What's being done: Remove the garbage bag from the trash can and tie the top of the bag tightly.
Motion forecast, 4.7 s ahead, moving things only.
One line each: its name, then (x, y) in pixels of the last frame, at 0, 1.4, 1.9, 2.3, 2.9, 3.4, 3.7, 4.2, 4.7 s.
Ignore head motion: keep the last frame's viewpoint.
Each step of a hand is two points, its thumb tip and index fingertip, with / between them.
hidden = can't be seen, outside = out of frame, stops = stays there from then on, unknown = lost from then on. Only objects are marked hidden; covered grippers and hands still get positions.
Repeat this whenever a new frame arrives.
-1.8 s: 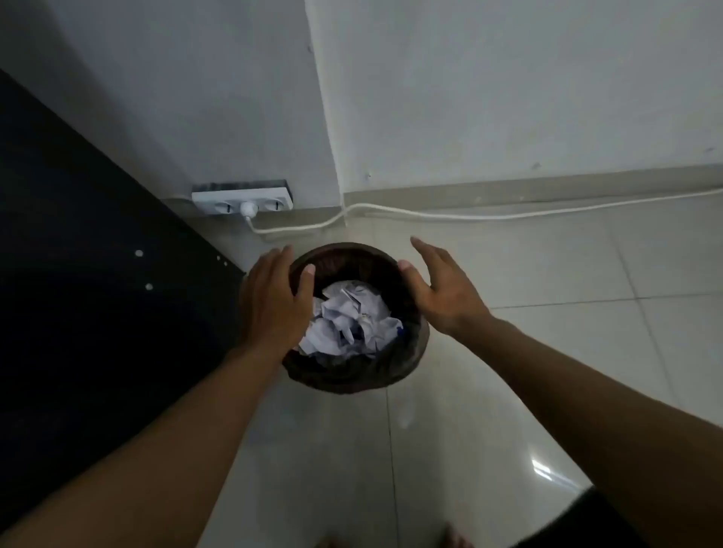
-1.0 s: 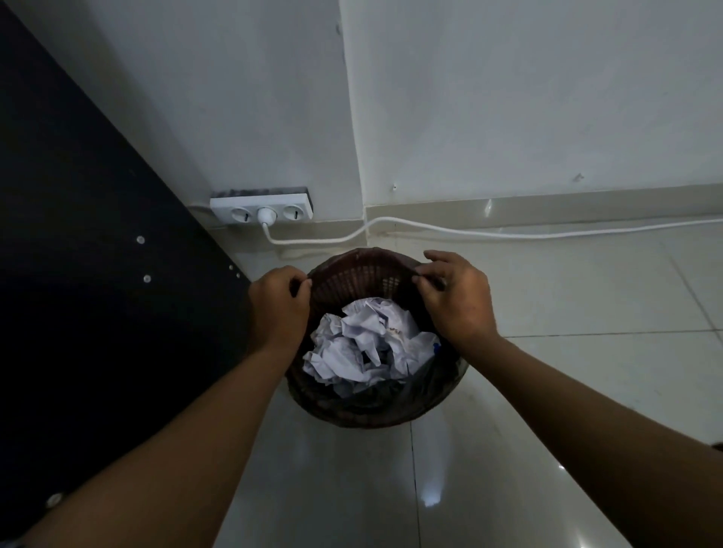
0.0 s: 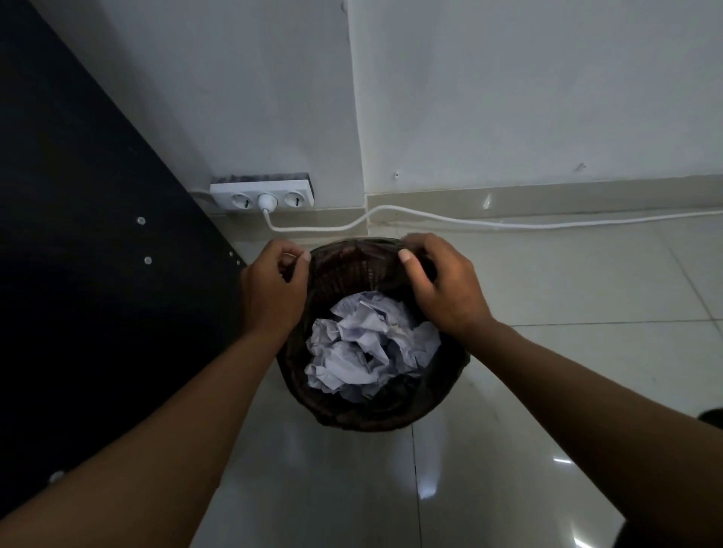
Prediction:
filled black garbage bag: (371, 336) (351, 353) (357, 350) (360, 353) (371, 355) (362, 352) (360, 346) (353, 333) (357, 334)
left hand: (304, 253)/(302, 254) (327, 242)/(349, 252) (318, 324)/(312, 324) (332, 266)/(344, 265) (367, 304)/(363, 297) (350, 307)/(347, 300) (369, 325)/(363, 293) (346, 264)/(337, 273) (366, 285)/(351, 255)
right hand: (408, 251)/(406, 239) (338, 278)/(337, 284) (353, 270)/(347, 267) (335, 305)/(341, 292) (374, 301)/(386, 287) (389, 314)/(381, 313) (374, 280)/(364, 277) (352, 315)/(367, 268) (364, 275)/(361, 281)

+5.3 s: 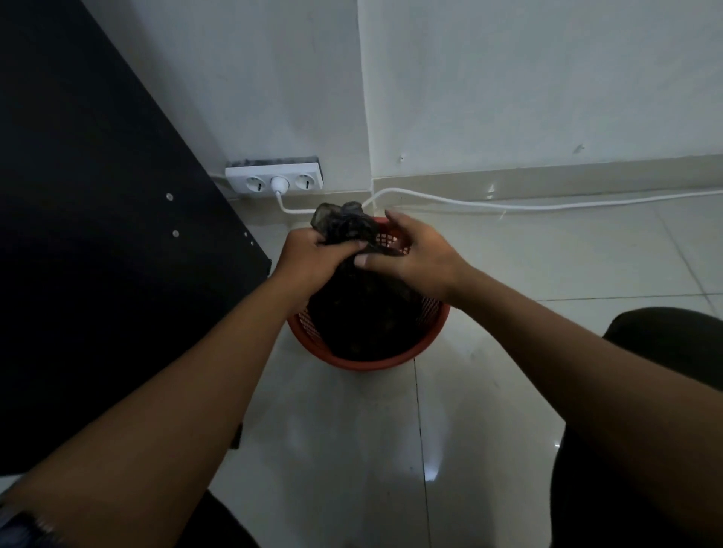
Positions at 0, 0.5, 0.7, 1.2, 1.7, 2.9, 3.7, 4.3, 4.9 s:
filled black garbage bag: (364, 294) (365, 290) (373, 283) (380, 288) (379, 290) (377, 308) (387, 320) (381, 325) (374, 334)
red plastic trash can: (368, 294) (368, 294) (368, 294) (368, 294) (368, 294) (376, 308) (385, 325) stops
left hand: (364, 243)/(358, 239) (309, 228)/(303, 210) (403, 310)/(354, 233) (392, 259)/(378, 237) (378, 249)/(379, 234) (368, 264)/(380, 260) (393, 268)/(400, 277) (385, 284)/(386, 272) (378, 285)/(382, 296)
right hand: (355, 260)/(372, 215) (358, 238)/(359, 235) (351, 231)/(352, 231) (358, 217)/(353, 220) (380, 236)/(350, 160) (385, 232)/(401, 260) (391, 224)/(372, 236) (383, 267)/(379, 272) (376, 286)/(381, 291)

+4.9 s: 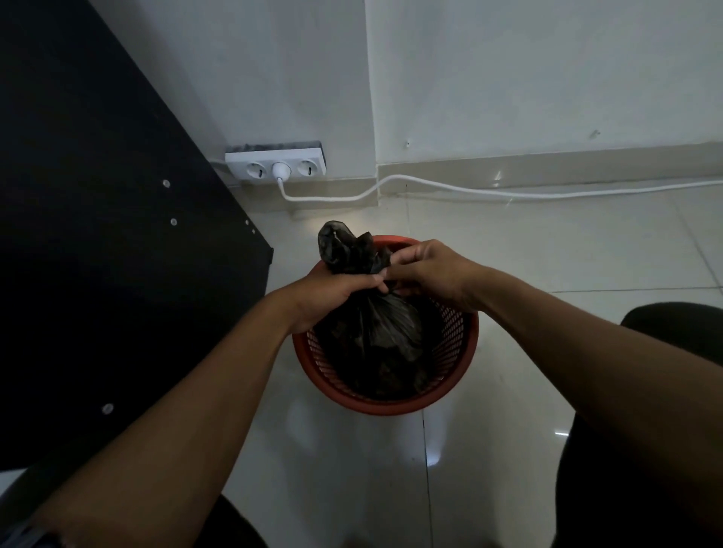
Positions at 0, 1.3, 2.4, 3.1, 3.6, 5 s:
filled black garbage bag: (378, 328) (376, 331) (373, 346) (371, 340) (369, 336) (382, 345)
left hand: (383, 278)/(387, 288) (372, 278)/(380, 275) (364, 286)/(371, 299) (360, 289)/(362, 281) (364, 286)/(361, 270) (375, 296)/(380, 282)
right hand: (381, 278)/(386, 283) (376, 270)/(367, 261) (368, 290)/(367, 296) (370, 283)/(368, 282) (380, 280)/(374, 273) (377, 285)/(380, 291)

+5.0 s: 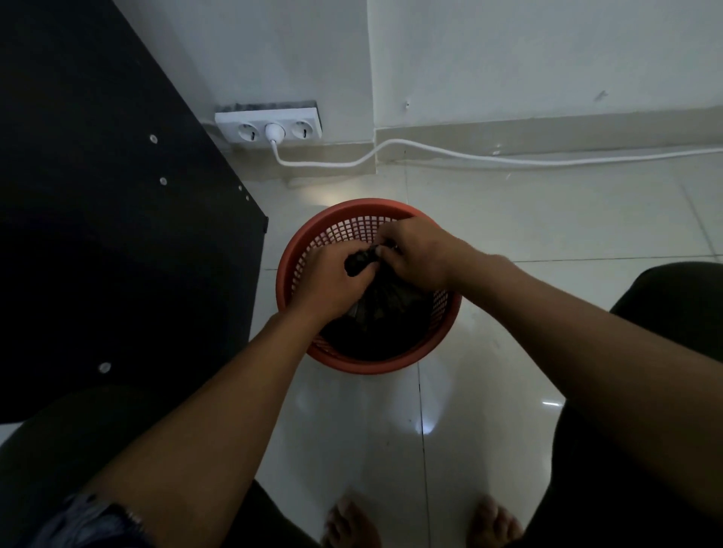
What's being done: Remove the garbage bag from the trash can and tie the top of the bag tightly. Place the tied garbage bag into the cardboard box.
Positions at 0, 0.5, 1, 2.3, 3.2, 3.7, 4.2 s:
filled black garbage bag: (381, 307) (380, 309) (379, 309) (377, 148) hidden hidden hidden
left hand: (373, 258)/(379, 244) (376, 257)/(378, 258) (366, 266)/(370, 272) (294, 6)/(322, 58) unknown
right hand: (376, 247)/(379, 254) (382, 232)/(382, 238) (380, 234)/(380, 237) (417, 109)/(432, 76) unknown

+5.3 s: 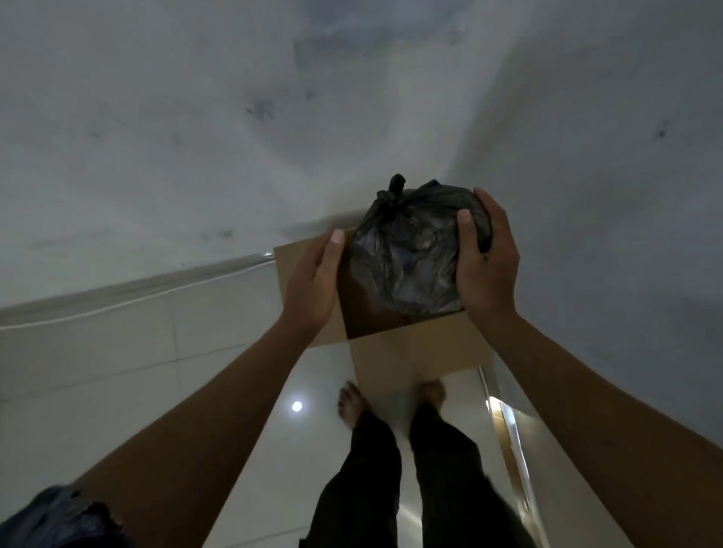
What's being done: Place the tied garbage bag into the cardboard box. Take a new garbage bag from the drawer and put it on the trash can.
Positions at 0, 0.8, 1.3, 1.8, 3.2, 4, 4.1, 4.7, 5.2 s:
filled black garbage bag: (416, 249) (378, 272) (379, 286) (379, 286) hidden hidden hidden hidden hidden
left hand: (338, 237)/(355, 239) (346, 271)/(326, 260) (351, 260)/(331, 247) (272, 115)/(224, 68) unknown
right hand: (465, 213)/(475, 190) (391, 258)/(393, 247) (392, 255)/(393, 241) (326, 116)/(315, 68) unknown

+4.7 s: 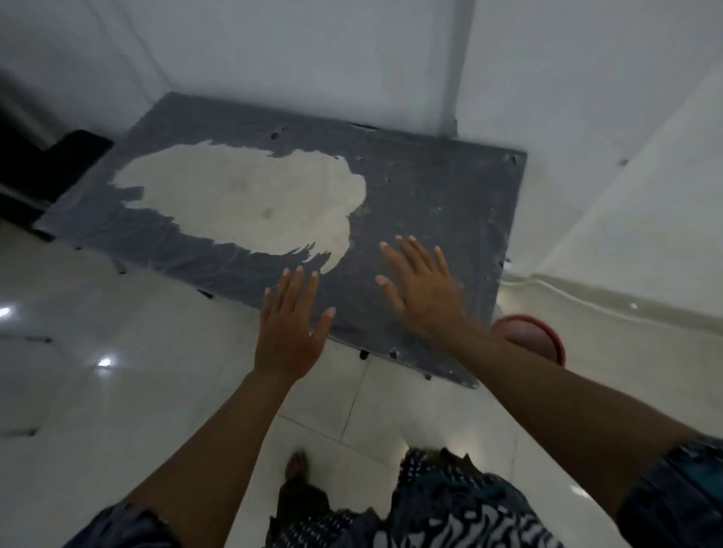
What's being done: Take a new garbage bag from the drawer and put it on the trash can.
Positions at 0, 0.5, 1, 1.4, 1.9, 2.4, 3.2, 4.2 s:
dark desk drawer: hidden (357, 353) (370, 352) (370, 353) (371, 354) (369, 364) (354, 374) (337, 371)
left hand: (331, 311)/(313, 277) (313, 347)/(325, 314) (327, 330)/(337, 299) (328, 330)/(337, 299) (328, 329)/(336, 299) (328, 330)/(337, 300) (317, 366)/(328, 335) (301, 368)/(313, 337)
right hand: (383, 277)/(388, 247) (340, 376)/(353, 368) (361, 348)/(358, 349) (361, 353)/(361, 352) (359, 358)/(361, 355) (353, 385)/(352, 381) (335, 372)/(358, 366) (348, 386)/(356, 388)

